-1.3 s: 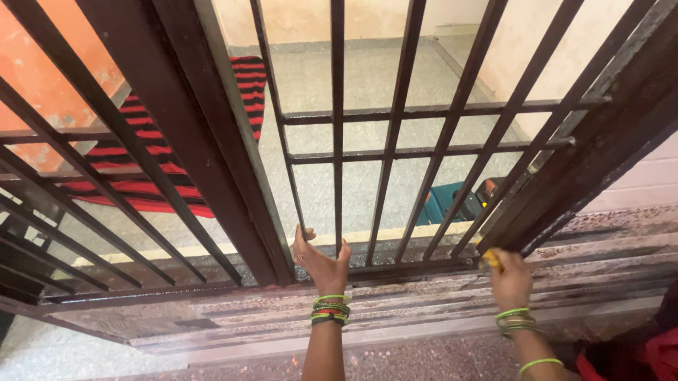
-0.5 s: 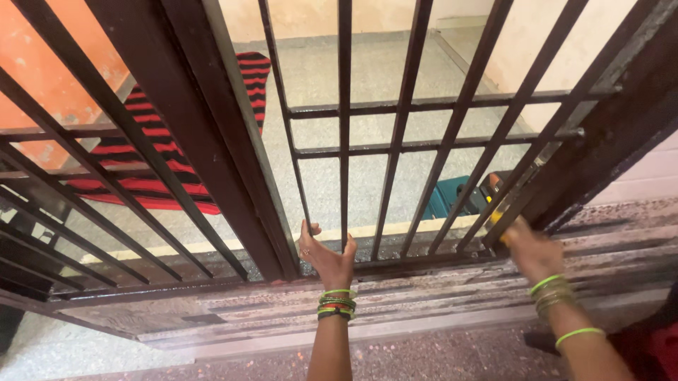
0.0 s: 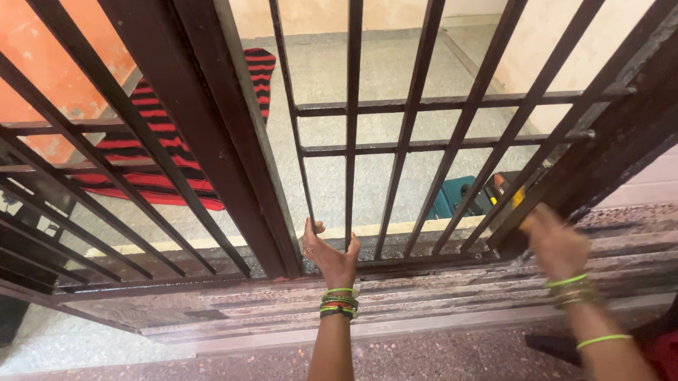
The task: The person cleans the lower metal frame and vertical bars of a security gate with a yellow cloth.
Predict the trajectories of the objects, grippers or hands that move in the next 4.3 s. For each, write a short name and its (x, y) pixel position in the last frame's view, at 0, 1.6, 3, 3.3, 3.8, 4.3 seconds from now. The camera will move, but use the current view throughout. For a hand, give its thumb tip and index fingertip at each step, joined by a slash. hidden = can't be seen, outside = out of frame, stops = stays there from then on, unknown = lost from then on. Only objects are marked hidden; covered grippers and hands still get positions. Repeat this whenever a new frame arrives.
yellow cloth: (521, 203) (627, 145) (544, 168) (489, 239) (534, 146) (480, 242)
right hand: (534, 228)/(537, 226) (642, 165)/(641, 159) (539, 173)/(539, 175) (482, 248)/(484, 241) (567, 162)/(571, 171) (480, 258)/(481, 256)

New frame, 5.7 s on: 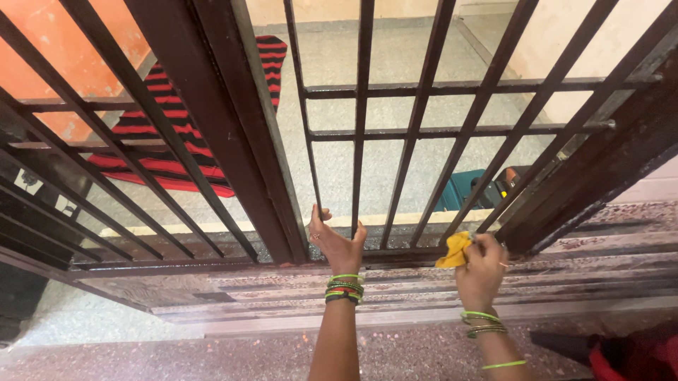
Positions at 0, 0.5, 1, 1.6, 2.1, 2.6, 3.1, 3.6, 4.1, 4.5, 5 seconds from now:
yellow cloth: (456, 250) (524, 165) (454, 234) (519, 176) (435, 229) (435, 216) (445, 192) (419, 252) (395, 206) (406, 170) (385, 256)
left hand: (359, 224)/(313, 204) (357, 225)/(312, 205) (358, 224)/(312, 205) (356, 224)/(310, 205) (359, 225)/(312, 204) (360, 224)/(317, 201) (327, 183)/(326, 197) (330, 195)/(331, 205) (332, 199)/(333, 206) stops
right hand: (462, 256)/(467, 246) (504, 165)/(522, 156) (455, 248)/(451, 234) (506, 176)/(506, 175) (447, 237)/(440, 227) (433, 220)/(433, 217) (437, 190)/(452, 178) (413, 253)/(421, 246) (401, 206)/(404, 196) (405, 164)/(434, 141) (381, 263)/(389, 249)

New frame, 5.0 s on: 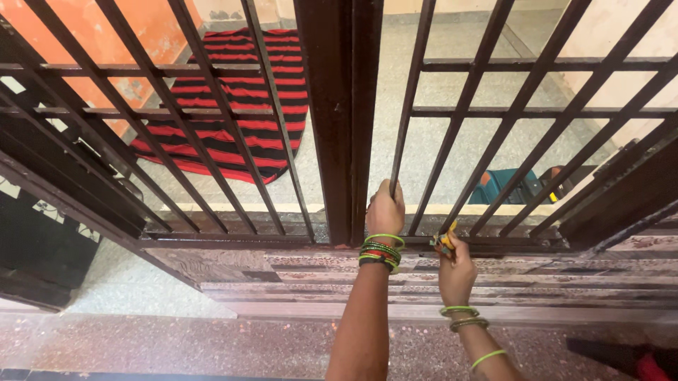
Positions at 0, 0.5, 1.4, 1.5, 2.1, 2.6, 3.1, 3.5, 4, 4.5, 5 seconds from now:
yellow cloth: (445, 241) (421, 222) (417, 226) (411, 229) (513, 133) (432, 232) (455, 226) (578, 110) (461, 229) (475, 239) (605, 135)
right hand: (439, 248)/(449, 234) (423, 226)/(428, 218) (417, 233)/(419, 216) (418, 242)/(416, 225) (522, 148)/(512, 133) (435, 243)/(432, 224) (455, 228)/(453, 217) (571, 140)/(568, 130) (464, 244)/(461, 226) (477, 236)/(478, 225) (619, 161)/(607, 137)

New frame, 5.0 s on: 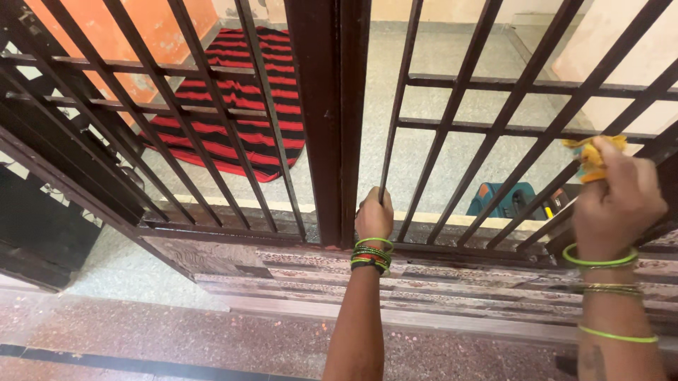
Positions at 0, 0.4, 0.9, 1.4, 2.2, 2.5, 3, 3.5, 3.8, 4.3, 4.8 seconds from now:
yellow cloth: (593, 156) (498, 239) (518, 251) (595, 186) (546, 248) (550, 238) (619, 186) (532, 250) (515, 267) (487, 243) (497, 266)
right hand: (605, 182)/(594, 158) (505, 250)/(498, 232) (513, 260)/(519, 250) (604, 196)/(611, 184) (533, 258)/(538, 249) (545, 235)/(540, 234) (609, 202)/(613, 197) (515, 253)/(518, 257) (503, 267)/(513, 265) (478, 270)/(489, 257) (474, 268)/(475, 256)

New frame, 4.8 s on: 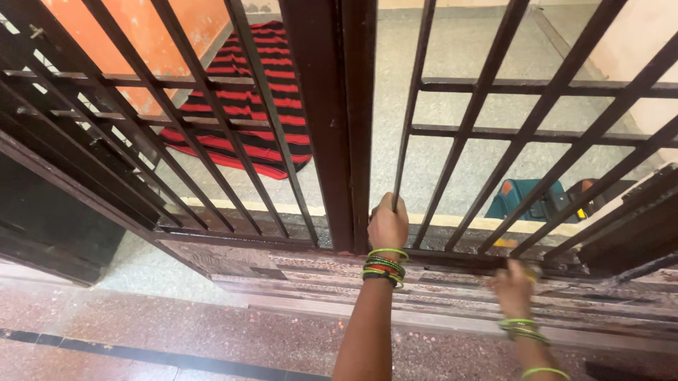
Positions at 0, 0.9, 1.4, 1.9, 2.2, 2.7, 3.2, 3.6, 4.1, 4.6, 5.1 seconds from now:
yellow cloth: (528, 271) (523, 260) (426, 278) (438, 263) (419, 258) (408, 258) (397, 258) (387, 257) (389, 243) (466, 261) (424, 250)
left hand: (398, 196)/(396, 204) (382, 249)/(377, 239) (429, 266)/(430, 261) (431, 259)/(433, 257) (415, 261)/(415, 254) (362, 238)/(331, 228) (379, 232)/(334, 206) stops
right hand: (502, 273)/(503, 259) (524, 260)/(527, 257) (445, 255)/(437, 254) (455, 255)/(450, 252) (418, 267)/(425, 251) (443, 252)/(445, 274) (431, 266)/(450, 258) (374, 280)/(382, 252) (381, 277)/(378, 243) (478, 261)/(483, 259) (386, 265)/(393, 244)

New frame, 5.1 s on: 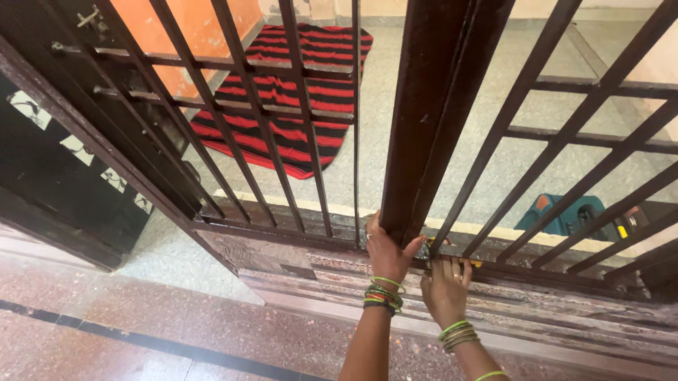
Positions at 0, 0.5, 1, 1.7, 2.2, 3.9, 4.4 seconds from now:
yellow cloth: (466, 261) (608, 288) (489, 248) hidden hidden (440, 266) hidden
right hand: (423, 274)/(432, 253) (532, 283)/(548, 279) (456, 279)/(474, 258) (535, 275)/(554, 289) (467, 275)/(487, 264) (436, 274)/(452, 258) (545, 280)/(567, 272)

